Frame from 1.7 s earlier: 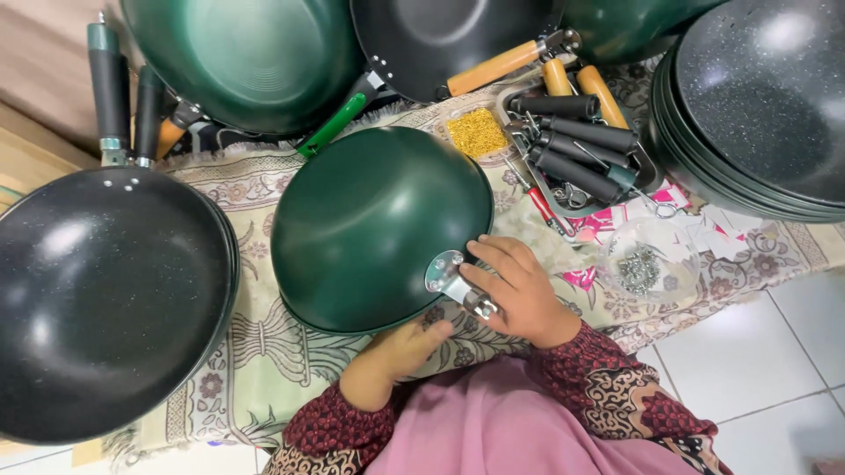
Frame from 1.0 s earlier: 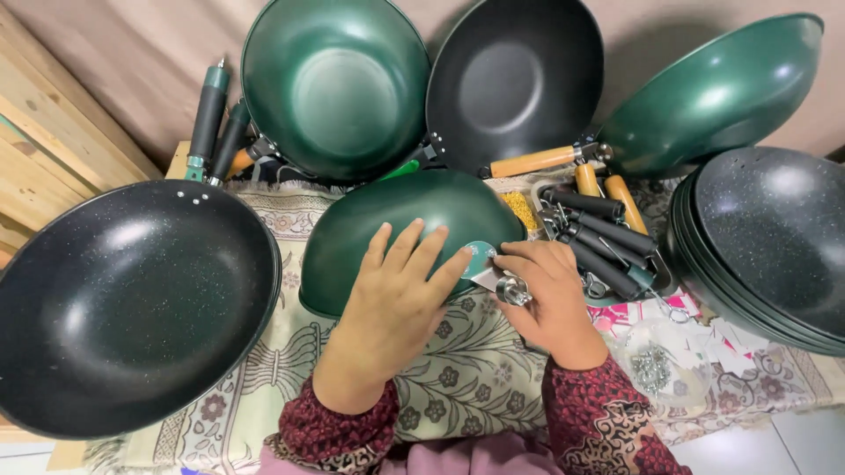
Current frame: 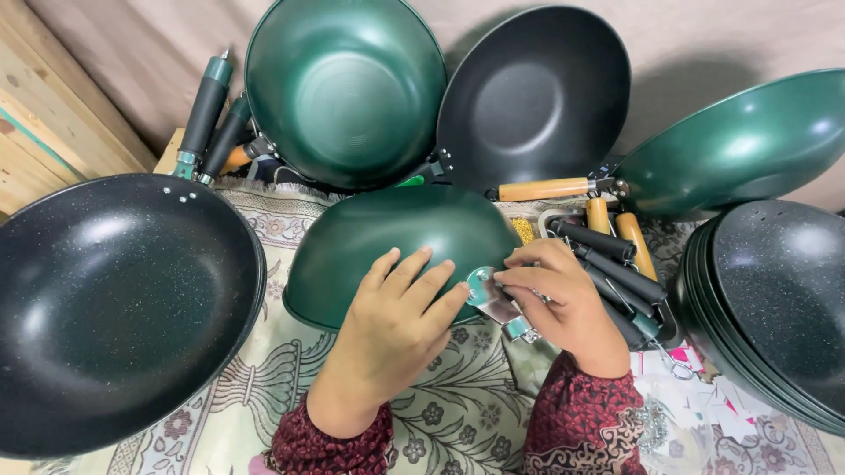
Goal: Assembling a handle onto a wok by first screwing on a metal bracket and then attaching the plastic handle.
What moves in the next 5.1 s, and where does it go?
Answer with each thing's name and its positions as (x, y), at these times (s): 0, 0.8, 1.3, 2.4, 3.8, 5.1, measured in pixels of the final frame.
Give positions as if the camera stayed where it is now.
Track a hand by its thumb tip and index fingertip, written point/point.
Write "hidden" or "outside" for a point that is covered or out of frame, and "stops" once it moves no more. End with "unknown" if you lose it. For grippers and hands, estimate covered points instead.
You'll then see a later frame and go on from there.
green wok with black speckled interior: (400, 253) (402, 253) (404, 259) (408, 264) (415, 263) (419, 270)
left hand: (447, 320)/(464, 283) (457, 316)/(475, 290) (464, 320)/(482, 297) (471, 331)/(496, 288) (478, 310)/(514, 282) (500, 348)/(507, 339)
right hand: (515, 297)/(496, 281) (505, 298)/(502, 279) (507, 301)/(498, 287) (498, 332)/(495, 313) (496, 314)/(516, 317) (520, 321)/(512, 297)

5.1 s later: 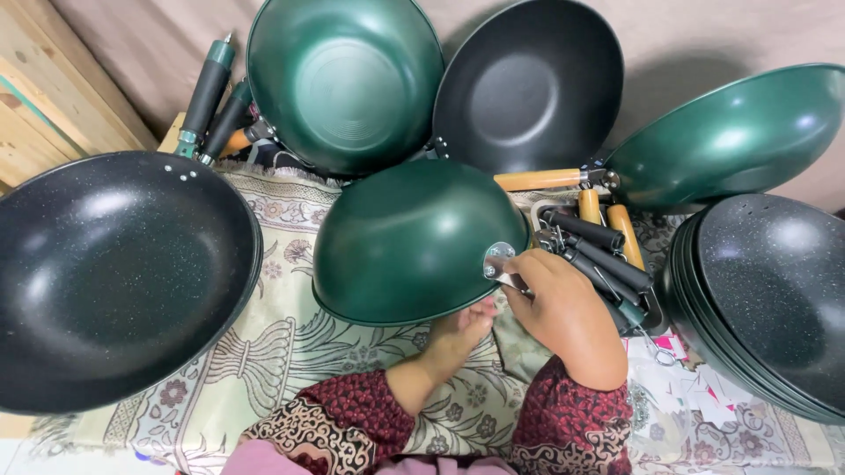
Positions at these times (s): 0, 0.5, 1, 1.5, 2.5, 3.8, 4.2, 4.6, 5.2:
green wok with black speckled interior: (416, 241) (409, 254) (413, 259) (418, 259) (419, 262) (400, 272) (404, 273) (412, 273) (413, 277)
metal handle bracket: (502, 267) (487, 294) (483, 300) (490, 299) (491, 305) (495, 332) (505, 306) (511, 307) (504, 321)
left hand: (489, 321)/(496, 314) (485, 312)/(490, 301) (487, 323)/(482, 303) (488, 326)/(484, 303) (493, 331)/(491, 308) (471, 347)/(445, 322) (499, 404)/(512, 387) (508, 348)/(524, 320) (430, 365)/(452, 344)
right hand: (510, 289)/(503, 265) (496, 306)/(494, 295) (489, 306)/(488, 304) (490, 306)/(496, 306) (500, 299)/(499, 296) (496, 348)/(502, 318) (510, 320)/(520, 296) (509, 321)/(521, 296) (495, 341)/(504, 317)

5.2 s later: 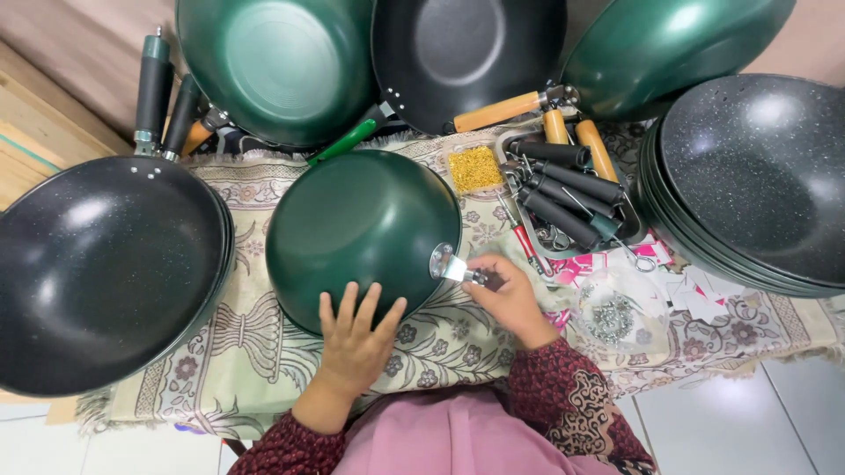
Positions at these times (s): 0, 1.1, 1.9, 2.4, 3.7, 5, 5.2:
green wok with black speckled interior: (363, 241) (383, 203) (367, 256) (376, 285) (377, 277) (385, 291) (386, 295)
metal handle bracket: (457, 268) hidden (357, 176) stops
left hand: (391, 322)/(404, 298) (441, 169)/(451, 164) (272, 187)/(282, 157) (272, 289)/(279, 251) (278, 344)/(279, 298) (310, 358)/(307, 327) (314, 362)/(311, 332)
right hand: (461, 288)/(468, 263) (487, 242)/(482, 241) (489, 239)/(481, 243) (509, 244)/(503, 226) (502, 316)/(494, 291) (523, 274)/(522, 240) (495, 275)/(504, 238)

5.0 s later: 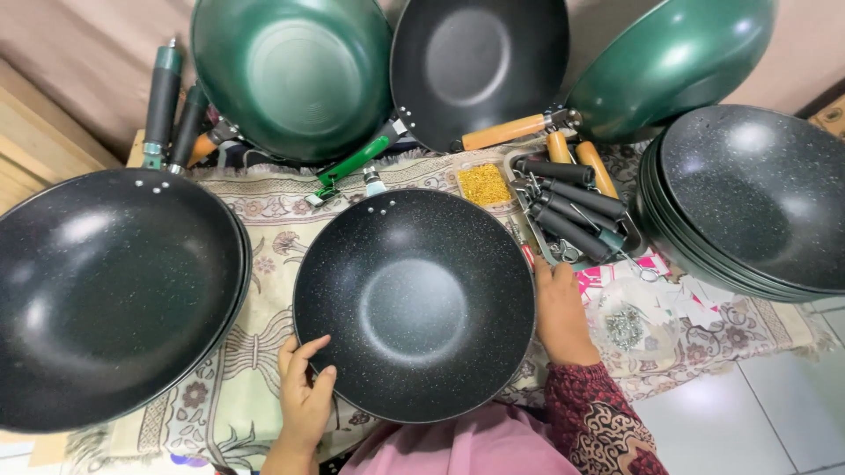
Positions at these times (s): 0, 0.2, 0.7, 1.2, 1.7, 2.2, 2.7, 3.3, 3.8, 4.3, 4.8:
green wok with black speckled interior: (415, 305) (416, 308) (418, 313) (424, 316) (433, 306) (430, 302) (435, 306) (440, 310) (437, 310) stops
flag-patterned screwdriver: (526, 251) (524, 252) (549, 240) (434, 232) (416, 243) (421, 256) (420, 257) (420, 259) (423, 260) (432, 258) (429, 256)
left hand: (332, 374)/(329, 343) (336, 379)/(333, 348) (352, 393)/(346, 368) (328, 328)/(317, 304) (352, 243)/(363, 224) (350, 248)/(364, 230) (352, 249)/(366, 232) (354, 251)/(368, 234) (356, 249)/(366, 233) (352, 252)/(359, 222) (347, 252)/(359, 221)
right hand: (539, 288)/(538, 256) (515, 290)/(520, 254) (554, 293)/(558, 253) (442, 261)/(434, 232) (426, 263)/(416, 239) (432, 277)/(419, 251) (430, 285)/(419, 264) (431, 280)/(422, 254) (425, 266)/(431, 252) (435, 268)/(432, 245) (433, 271)/(430, 247)

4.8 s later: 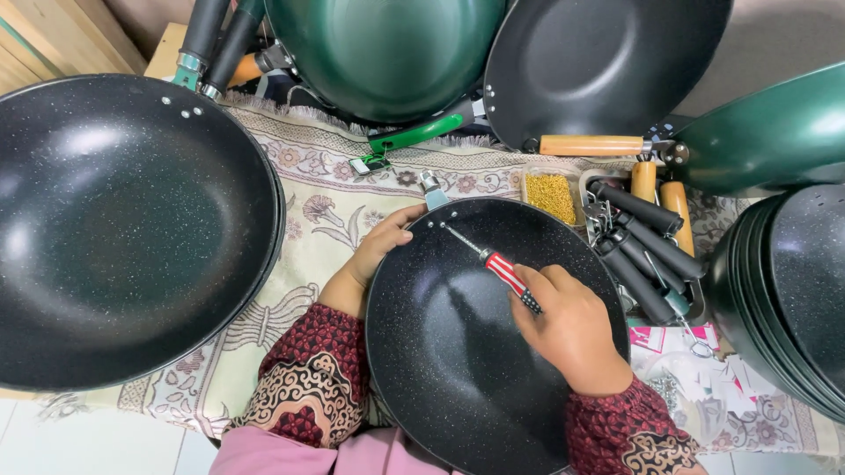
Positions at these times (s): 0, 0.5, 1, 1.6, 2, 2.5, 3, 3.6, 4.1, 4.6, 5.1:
flag-patterned screwdriver: (500, 268) (498, 268) (494, 269) (491, 267) (493, 264) (514, 261) (508, 263) (504, 264) (504, 264) (503, 257) (511, 249)
left hand: (409, 238)/(426, 204) (410, 237)/(429, 205) (410, 237)/(429, 207) (410, 233)/(430, 206) (410, 233)/(429, 206) (409, 241)/(436, 202) (407, 237)/(437, 199) (408, 237)/(437, 199) (410, 237)/(439, 199) (406, 233)/(435, 196) (410, 228)/(437, 191)
right hand: (514, 294)/(518, 267) (511, 293)/(514, 265) (506, 299)/(507, 274) (502, 298)/(502, 276) (509, 286)/(510, 268) (528, 288)/(527, 270) (519, 289)/(518, 271) (509, 295)/(506, 275) (507, 296)/(503, 277) (507, 285)/(510, 265) (519, 271)/(521, 255)

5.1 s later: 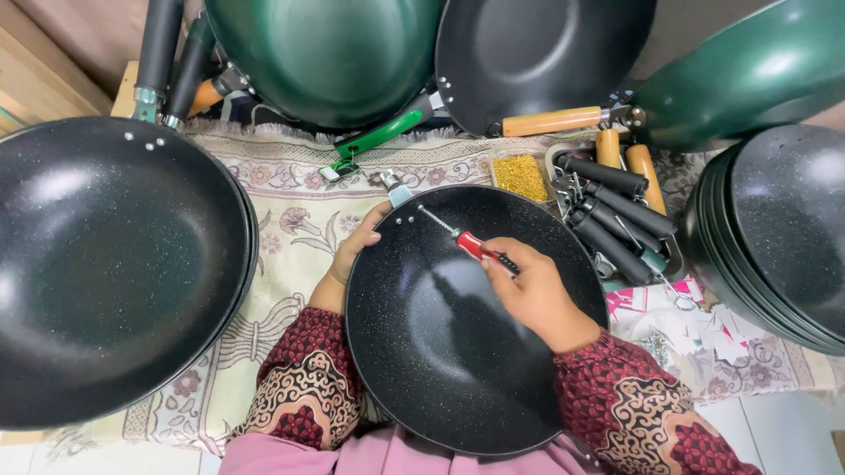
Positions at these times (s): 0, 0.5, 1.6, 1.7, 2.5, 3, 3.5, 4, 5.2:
green wok with black speckled interior: (475, 319) (503, 329) (463, 315) (461, 312) (458, 306) (444, 313) (448, 315) (453, 315) (455, 311)
flag-patterned screwdriver: (470, 244) (525, 273) (605, 279) (593, 274) (569, 282) stops
left hand: (377, 238)/(401, 199) (374, 317)/(376, 287) (361, 388)/(356, 375) (358, 384)/(352, 373) (341, 383)/(354, 364) (346, 388)/(357, 366) (391, 428)/(388, 388) (366, 417)/(365, 378) (350, 392)/(360, 367)
right hand: (486, 265)/(486, 249) (544, 303)/(541, 285) (608, 311)/(612, 295) (594, 305)/(596, 289) (581, 311)/(582, 295) (550, 347)/(537, 335) (530, 411)/(528, 395) (590, 402)/(589, 396) (694, 310)/(694, 297)

